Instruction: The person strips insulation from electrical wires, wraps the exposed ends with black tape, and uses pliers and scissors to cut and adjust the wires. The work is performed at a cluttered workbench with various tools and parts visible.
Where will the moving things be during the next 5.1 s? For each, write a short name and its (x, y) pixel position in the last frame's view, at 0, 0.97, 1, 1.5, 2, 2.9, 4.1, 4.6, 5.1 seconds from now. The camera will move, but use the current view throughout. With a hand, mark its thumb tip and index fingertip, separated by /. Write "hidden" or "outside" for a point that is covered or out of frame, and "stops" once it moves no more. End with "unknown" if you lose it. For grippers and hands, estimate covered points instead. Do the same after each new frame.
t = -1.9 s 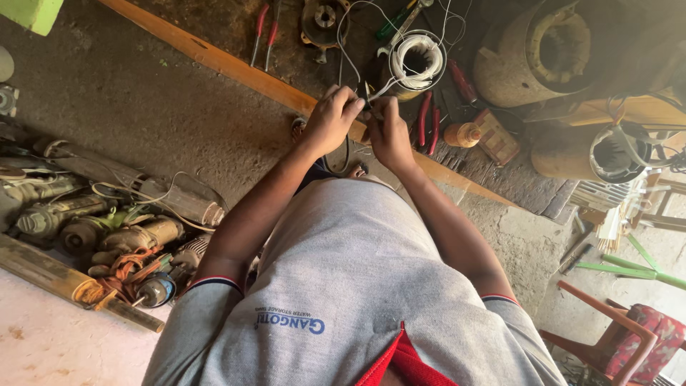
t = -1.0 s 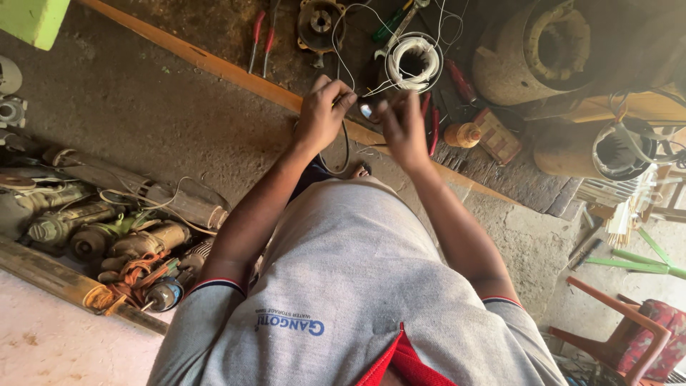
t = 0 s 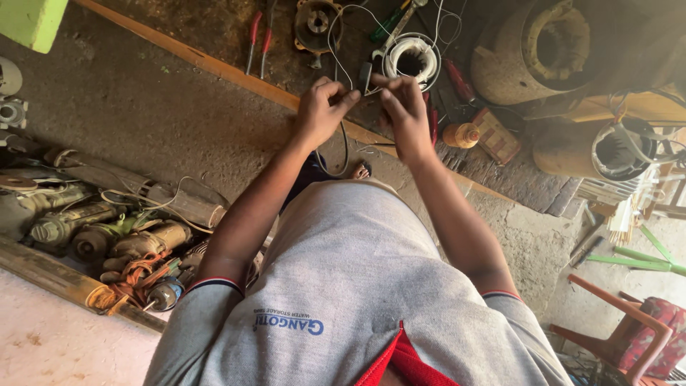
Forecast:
black tape roll: (367, 77) (368, 113) (369, 114) (369, 128) (380, 112) hidden hidden hidden hidden
black cable with coloured wire ends: (340, 174) (340, 169) (341, 169) (340, 173) (346, 172) (329, 172) (237, 139) (247, 132) (311, 176)
white stator lead wires: (374, 91) (382, 84) (383, 85) (383, 90) (387, 83) (377, 91) (380, 101) stops
left hand: (357, 95)/(343, 101) (358, 97)/(353, 94) (359, 97)/(353, 94) (372, 93)/(361, 95) (365, 88)/(369, 87) (361, 104)/(357, 94) (34, 372)/(71, 347) outside outside
right hand: (388, 93)/(392, 90) (371, 114)/(369, 108) (370, 114)/(367, 110) (368, 109)/(362, 105) (380, 107)/(364, 103) (399, 118)/(411, 101) (232, 97)/(231, 87) (226, 101)/(226, 81) (310, 127)/(314, 115)

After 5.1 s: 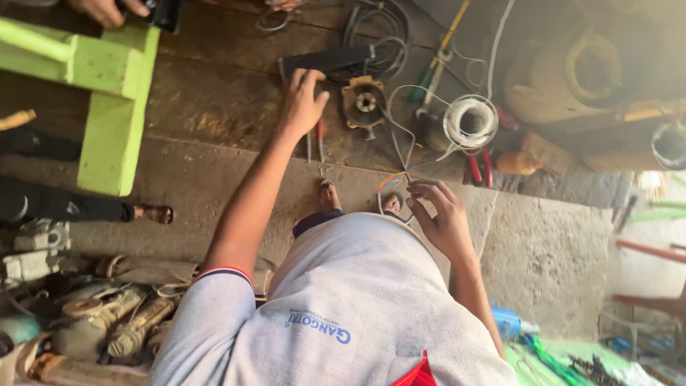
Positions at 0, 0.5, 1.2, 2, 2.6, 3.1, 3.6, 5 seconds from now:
glossy black rubber sheet: (326, 61) (315, 45) (391, 206) (424, 185) (424, 187) (424, 185) (419, 183) (390, 167)
left hand: (328, 93)/(323, 72) (303, 64)/(296, 51) (380, 200)/(404, 195) (415, 212)/(410, 204) (417, 211)/(410, 207) (418, 209)/(412, 204) (414, 207)/(406, 202) (388, 190)/(387, 183)
right hand: (408, 199)/(411, 188) (416, 203)/(418, 190) (416, 208)/(422, 199) (433, 214)/(434, 188) (433, 214)/(433, 191) (433, 212)/(432, 189) (435, 201)/(429, 185) (432, 183)/(428, 167)

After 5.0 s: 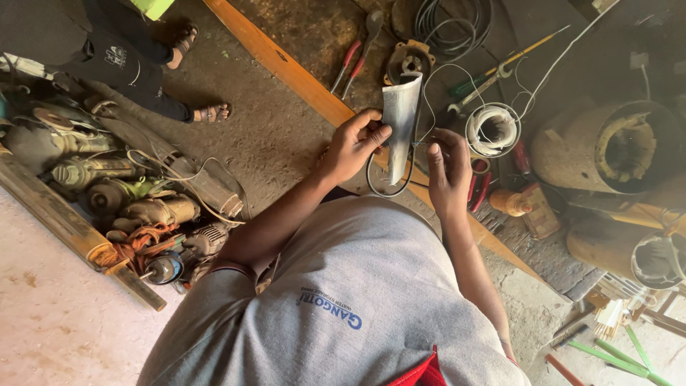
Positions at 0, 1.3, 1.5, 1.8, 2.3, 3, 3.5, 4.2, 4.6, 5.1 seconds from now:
glossy black rubber sheet: (401, 124) (392, 125) (386, 128) (356, 101) (378, 99) (461, 99) (455, 92) outside outside (590, 10)
brass-handled scissors: hidden hidden hidden hidden hidden hidden (417, 3) outside (440, 23) (505, 113)
left hand: (388, 131)/(390, 127) (375, 127)/(378, 124) (371, 130)/(374, 127) (342, 115)/(343, 112) (363, 109)/(365, 107) (414, 100)/(416, 101) (409, 99)/(409, 100) (367, 49)/(365, 56) (422, 13)/(417, 9) (536, 30)/(545, 3)
right hand: (431, 146)/(436, 133) outside unknown

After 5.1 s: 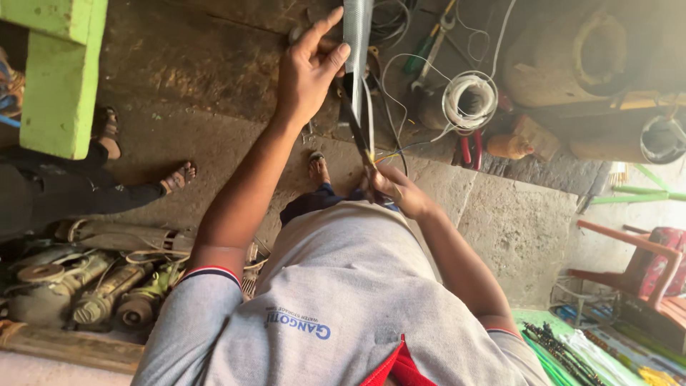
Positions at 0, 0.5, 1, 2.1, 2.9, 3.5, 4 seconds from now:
glossy black rubber sheet: (356, 48) (377, 70) (371, 85) (346, 61) (334, 139) stops
brass-handled scissors: (363, 150) (370, 149) (366, 142) (343, 105) (285, 124) stops
narrow black rubber strip: hidden hidden hidden hidden (337, 172) (414, 193) (429, 186)
left hand: (347, 52)/(340, 19) (360, 77)/(354, 41) (357, 67)/(355, 41) (325, 32)/(325, 29) (333, 171)/(334, 163) (417, 194)/(414, 187) (423, 194)/(426, 185)
right hand: (376, 177)/(363, 179) (358, 161)/(358, 170) (356, 155)/(357, 166) (334, 104)/(346, 124) (349, 180)/(343, 169) (424, 197)/(425, 190) (434, 191)/(433, 183)

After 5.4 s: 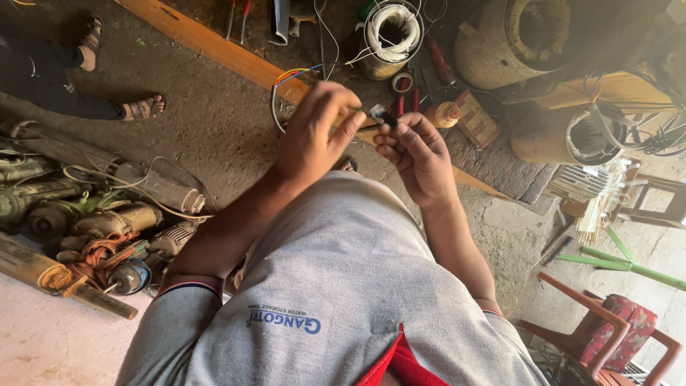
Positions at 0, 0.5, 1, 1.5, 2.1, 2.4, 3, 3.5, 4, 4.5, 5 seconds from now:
narrow black rubber strip: (384, 117) (390, 125) (392, 126) (387, 138) (371, 125) (370, 121) (386, 105) (380, 96) (354, 101) (351, 89) (346, 93)
black cable with coloured wire ends: (275, 118) (275, 118) (275, 118) (275, 118) (275, 118) (316, 131) (322, 140) (311, 130) (311, 132) (315, 128) (313, 126)
white stator lead wires: (358, 57) (358, 57) (358, 57) (358, 57) (358, 57) (358, 57) (368, 35) (366, 28) (374, 43) (374, 40) (360, 38)
left hand: (364, 118)/(356, 106) (384, 134)/(381, 123) (385, 137)/(385, 126) (364, 130)/(362, 126) (359, 69)/(359, 47) (357, 78)/(370, 61) (301, 101)/(304, 96) (362, 78)/(365, 60) (342, 83)/(343, 68) (343, 85)/(342, 76) (340, 84)/(340, 78)
right hand: (406, 127)/(401, 125) (396, 135)/(393, 136) (397, 136)/(393, 137) (397, 142)/(400, 137) (378, 131)/(377, 123) (373, 123)/(373, 118) (393, 87)/(393, 81) (390, 85)/(387, 80) (352, 89)/(350, 85) (351, 90)/(348, 90) (354, 89)/(355, 85)

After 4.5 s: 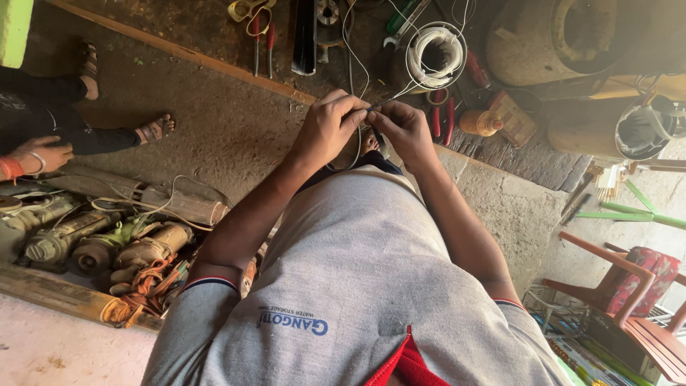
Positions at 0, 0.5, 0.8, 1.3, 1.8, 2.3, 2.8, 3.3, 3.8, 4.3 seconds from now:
narrow black rubber strip: (373, 116) (369, 121) (366, 113) (355, 78) (360, 85) (371, 116) (373, 96) (372, 121) (369, 96) (372, 138)
white stator lead wires: (405, 91) (395, 93) (402, 97) (403, 95) (404, 93) (405, 91) (404, 93) (402, 95) (395, 98) (388, 101)
right hand: (373, 117)/(369, 116) (377, 116)/(377, 112) (375, 123)/(367, 113) (372, 90)/(375, 85) (376, 92)/(376, 80) (377, 118)/(373, 112) (376, 87)/(377, 79) (378, 120)/(372, 112) (370, 87)/(368, 77) (369, 121)/(359, 113)

